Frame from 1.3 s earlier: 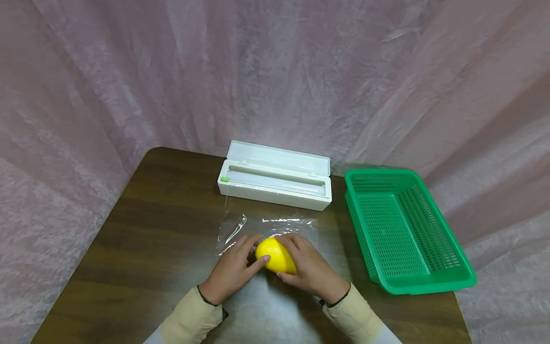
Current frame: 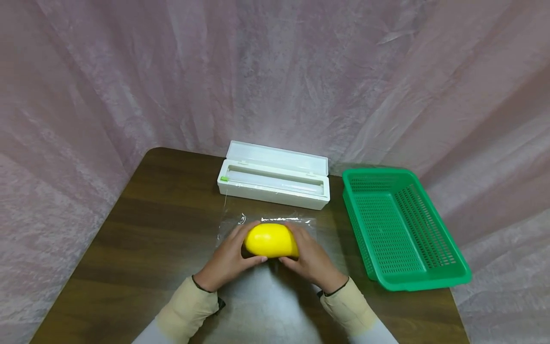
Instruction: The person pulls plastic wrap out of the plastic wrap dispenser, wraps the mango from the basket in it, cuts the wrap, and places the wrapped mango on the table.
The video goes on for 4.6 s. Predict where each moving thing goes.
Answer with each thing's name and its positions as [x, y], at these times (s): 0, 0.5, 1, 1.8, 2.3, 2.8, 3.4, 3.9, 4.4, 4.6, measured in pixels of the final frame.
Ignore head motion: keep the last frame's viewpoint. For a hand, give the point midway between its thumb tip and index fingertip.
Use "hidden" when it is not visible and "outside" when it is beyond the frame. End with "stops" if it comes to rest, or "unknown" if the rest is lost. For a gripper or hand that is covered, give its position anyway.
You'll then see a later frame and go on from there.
yellow mango: [271, 241] [272, 228] [273, 220] stops
clear plastic wrap sheet: [267, 218] [267, 218] [267, 218] [267, 218] [267, 218] [267, 218] [267, 218] [267, 218] [267, 218] [267, 239]
left hand: [261, 240] [259, 228] [257, 218] [258, 217] [259, 217] [258, 217] [256, 217] [250, 219] [233, 234] [225, 243]
right hand: [280, 241] [282, 230] [283, 221] [282, 219] [283, 220] [282, 220] [288, 221] [295, 225] [310, 244] [312, 253]

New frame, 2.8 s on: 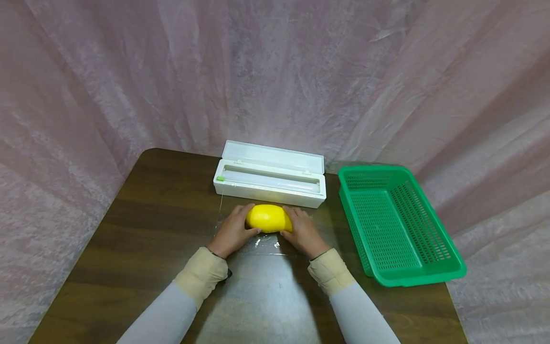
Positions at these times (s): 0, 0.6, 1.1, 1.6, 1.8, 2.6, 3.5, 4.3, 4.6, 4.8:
clear plastic wrap sheet: [265, 236] [265, 236] [265, 236] [265, 236] [263, 237] [262, 236] [263, 233] [266, 228] stops
left hand: [255, 217] [252, 217] [247, 219] [229, 234] [222, 244] [215, 252] [215, 245] [217, 234] [218, 229] [218, 226]
right hand: [279, 219] [285, 220] [292, 224] [307, 243] [309, 251] [311, 254] [314, 250] [316, 242] [317, 238] [317, 236]

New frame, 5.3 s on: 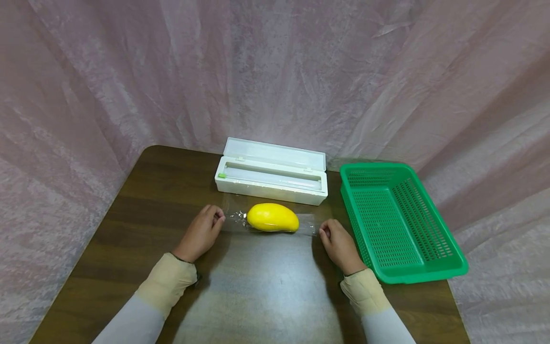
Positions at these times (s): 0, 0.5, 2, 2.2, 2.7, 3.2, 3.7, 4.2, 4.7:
left hand: [222, 218] [223, 215] [230, 213] [230, 214] [230, 213] [228, 211] [250, 208] [261, 213] [262, 212]
right hand: [318, 229] [316, 225] [308, 224] [308, 224] [308, 223] [310, 221] [292, 216] [279, 216] [279, 215]

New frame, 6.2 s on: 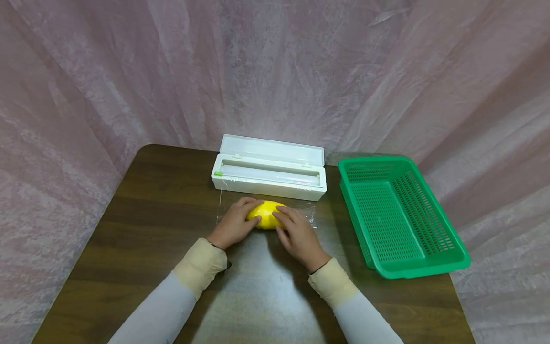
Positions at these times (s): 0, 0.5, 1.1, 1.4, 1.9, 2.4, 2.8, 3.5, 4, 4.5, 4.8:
yellow mango: [269, 215] [272, 212] [272, 207] [271, 204] [270, 203] [268, 203] stops
clear plastic wrap sheet: [268, 212] [270, 210] [271, 206] [270, 204] [270, 203] [268, 203] stops
left hand: [259, 209] [260, 204] [260, 199] [259, 196] [258, 194] [257, 194] [256, 191] [253, 189] [262, 197] stops
right hand: [273, 220] [271, 227] [271, 220] [272, 213] [272, 209] [271, 207] [270, 206] [269, 205] [269, 202] stops

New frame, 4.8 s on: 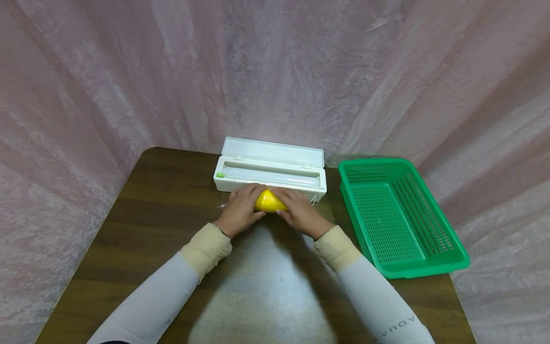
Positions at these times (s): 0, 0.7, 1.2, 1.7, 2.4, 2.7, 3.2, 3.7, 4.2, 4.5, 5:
yellow mango: [270, 200] [271, 198] [271, 196] [272, 192] [273, 189] [274, 188] [275, 184] [277, 176] [280, 166] [280, 161] [281, 154]
clear plastic wrap sheet: [270, 200] [271, 198] [271, 196] [272, 192] [273, 189] [274, 188] [275, 184] [277, 176] [280, 167] [280, 163] [281, 157]
left hand: [265, 201] [266, 197] [266, 194] [269, 192] [269, 188] [268, 187] [268, 183] [269, 173] [272, 164] [273, 160] [273, 154]
right hand: [272, 200] [276, 200] [277, 196] [278, 193] [280, 190] [279, 188] [279, 184] [280, 177] [282, 167] [282, 162] [284, 157]

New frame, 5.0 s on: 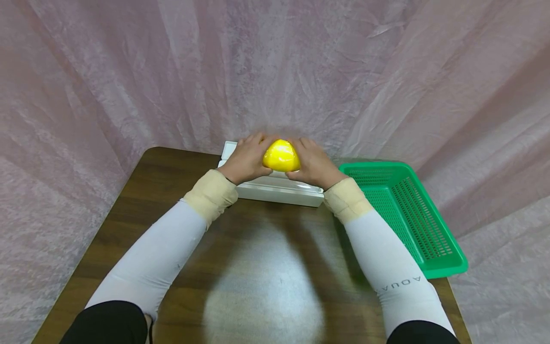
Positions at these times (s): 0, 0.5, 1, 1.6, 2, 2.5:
yellow mango: [281, 156] [282, 151] [284, 144] [285, 137] [286, 132] [287, 128]
clear plastic wrap sheet: [281, 159] [282, 154] [284, 148] [285, 142] [286, 137] [287, 134]
left hand: [273, 156] [275, 149] [276, 143] [278, 135] [279, 131] [281, 127]
right hand: [284, 158] [285, 153] [287, 147] [289, 139] [290, 135] [291, 130]

